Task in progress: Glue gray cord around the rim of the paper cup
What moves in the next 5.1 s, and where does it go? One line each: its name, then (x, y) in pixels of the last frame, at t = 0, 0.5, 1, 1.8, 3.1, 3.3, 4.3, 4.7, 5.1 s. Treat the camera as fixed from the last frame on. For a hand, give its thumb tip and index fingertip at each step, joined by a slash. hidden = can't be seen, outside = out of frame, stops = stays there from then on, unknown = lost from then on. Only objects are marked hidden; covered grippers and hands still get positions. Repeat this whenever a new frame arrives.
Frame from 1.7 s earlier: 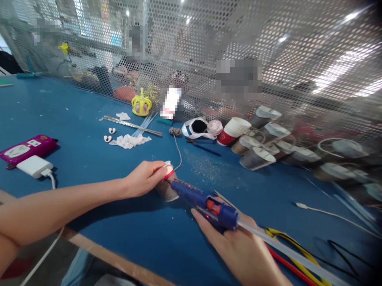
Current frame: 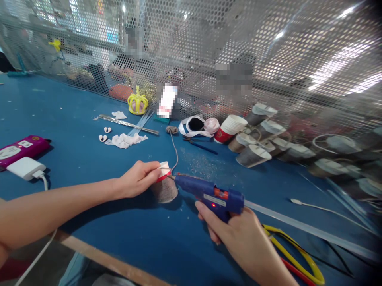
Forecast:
blue hot glue gun: (212, 196) (212, 191) (213, 193) (208, 202) (212, 194) (212, 193) (200, 207) (195, 211) (210, 199)
right hand: (196, 199)/(208, 222) (198, 198)/(209, 221) (198, 199)/(207, 222) (196, 207)/(198, 221) (197, 200)/(206, 216) (197, 198)/(209, 218) (191, 208)/(190, 218) (189, 214)/(190, 220) (195, 208)/(198, 212)

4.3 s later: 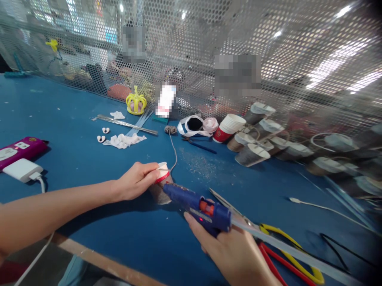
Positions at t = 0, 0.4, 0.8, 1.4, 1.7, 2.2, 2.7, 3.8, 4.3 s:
cord-wrapped red and white paper cup: (162, 184) (162, 183) (163, 184) (163, 185) (163, 185) (163, 183) (162, 182) (166, 195) (167, 192)
blue hot glue gun: (199, 207) (193, 212) (209, 199) (209, 192) (210, 192) (227, 184) (230, 162) (227, 172) (227, 172)
left hand: (159, 171)/(150, 182) (160, 170)/(150, 182) (158, 171)/(150, 181) (156, 171)/(150, 182) (157, 171)/(150, 181) (157, 169)/(148, 179) (157, 169)/(147, 178) (161, 183)/(154, 192) (165, 172)/(157, 184)
right hand: (190, 208)/(189, 218) (188, 214)/(188, 220) (194, 208)/(196, 212) (195, 198)/(205, 213) (195, 200)/(206, 220) (209, 192)/(211, 212) (223, 164)/(229, 174) (175, 169)/(168, 169) (183, 170)/(183, 173)

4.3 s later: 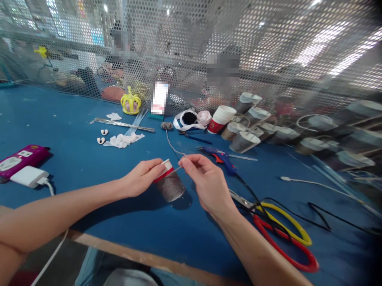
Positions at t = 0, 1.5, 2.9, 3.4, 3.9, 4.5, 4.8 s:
cord-wrapped red and white paper cup: (169, 182) (172, 184) (168, 176) (170, 178) (172, 181) (179, 193) (178, 185)
gray cord: (171, 147) (168, 146) (169, 145) (168, 146) (167, 145) (157, 141) (165, 145)
left hand: (166, 165)/(160, 176) (162, 172)/(154, 183) (173, 183)/(171, 181) (169, 181)/(171, 179) (167, 183)/(173, 182) (176, 192)/(179, 190) (173, 183)/(175, 182)
right hand: (182, 160)/(182, 163) (176, 163)/(176, 169) (175, 169)/(177, 174) (176, 166)/(177, 170) (176, 163)/(175, 165) (141, 164)/(149, 166) (199, 141)/(204, 151)

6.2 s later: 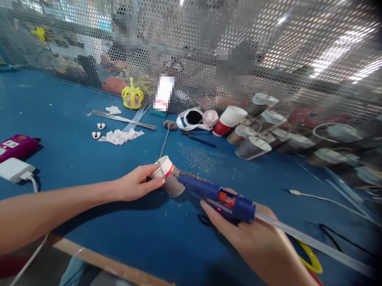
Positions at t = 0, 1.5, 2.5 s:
right hand: (214, 197)/(207, 202) (210, 202)/(202, 208) (208, 207)/(200, 204)

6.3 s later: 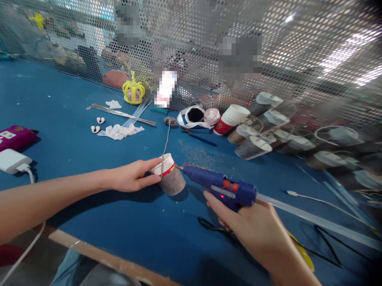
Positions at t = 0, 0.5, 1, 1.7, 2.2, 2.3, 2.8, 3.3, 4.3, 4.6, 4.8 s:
blue hot glue gun: (221, 186) (221, 195) (221, 195) (221, 196) (212, 200) (213, 201) (219, 196) (219, 182) (222, 186) (221, 186) (223, 192)
right hand: (217, 205)/(205, 201) (217, 205)/(209, 204) (221, 210)/(208, 205) (217, 213)/(207, 206) (213, 212)/(201, 210) (211, 215)/(200, 211) (214, 208)/(201, 207) (208, 192)/(209, 208) (209, 197)/(209, 209) (212, 200)/(206, 205) (206, 195)/(210, 208)

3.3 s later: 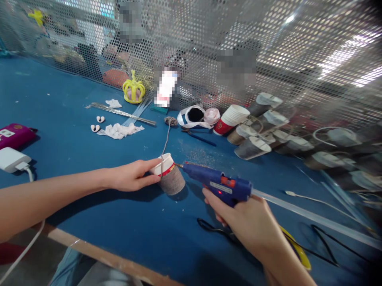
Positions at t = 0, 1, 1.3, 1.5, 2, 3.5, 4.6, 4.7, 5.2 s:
cord-wrapped red and white paper cup: (169, 175) (170, 176) (169, 175) (170, 176) (170, 176) (172, 183) (175, 189) stops
blue hot glue gun: (219, 182) (221, 186) (221, 185) (222, 191) (226, 190) (219, 165) stops
gray cord: (165, 143) (165, 143) (165, 143) (165, 143) (165, 143) (162, 139) (178, 145) stops
left hand: (161, 178)/(167, 174) (161, 179)/(168, 174) (161, 178)/(168, 173) (161, 178)/(171, 170) (161, 178)/(168, 173) (162, 185)/(170, 179) (165, 190)/(170, 189) (164, 189)/(171, 188) (162, 195)/(171, 187)
right hand: (208, 191)/(208, 207) (209, 197)/(208, 208) (211, 199)/(206, 204) (206, 195)/(210, 207) (209, 197)/(213, 207) (161, 158)/(164, 167) (189, 166)/(187, 169) (189, 166)/(188, 170) (188, 166)/(186, 176)

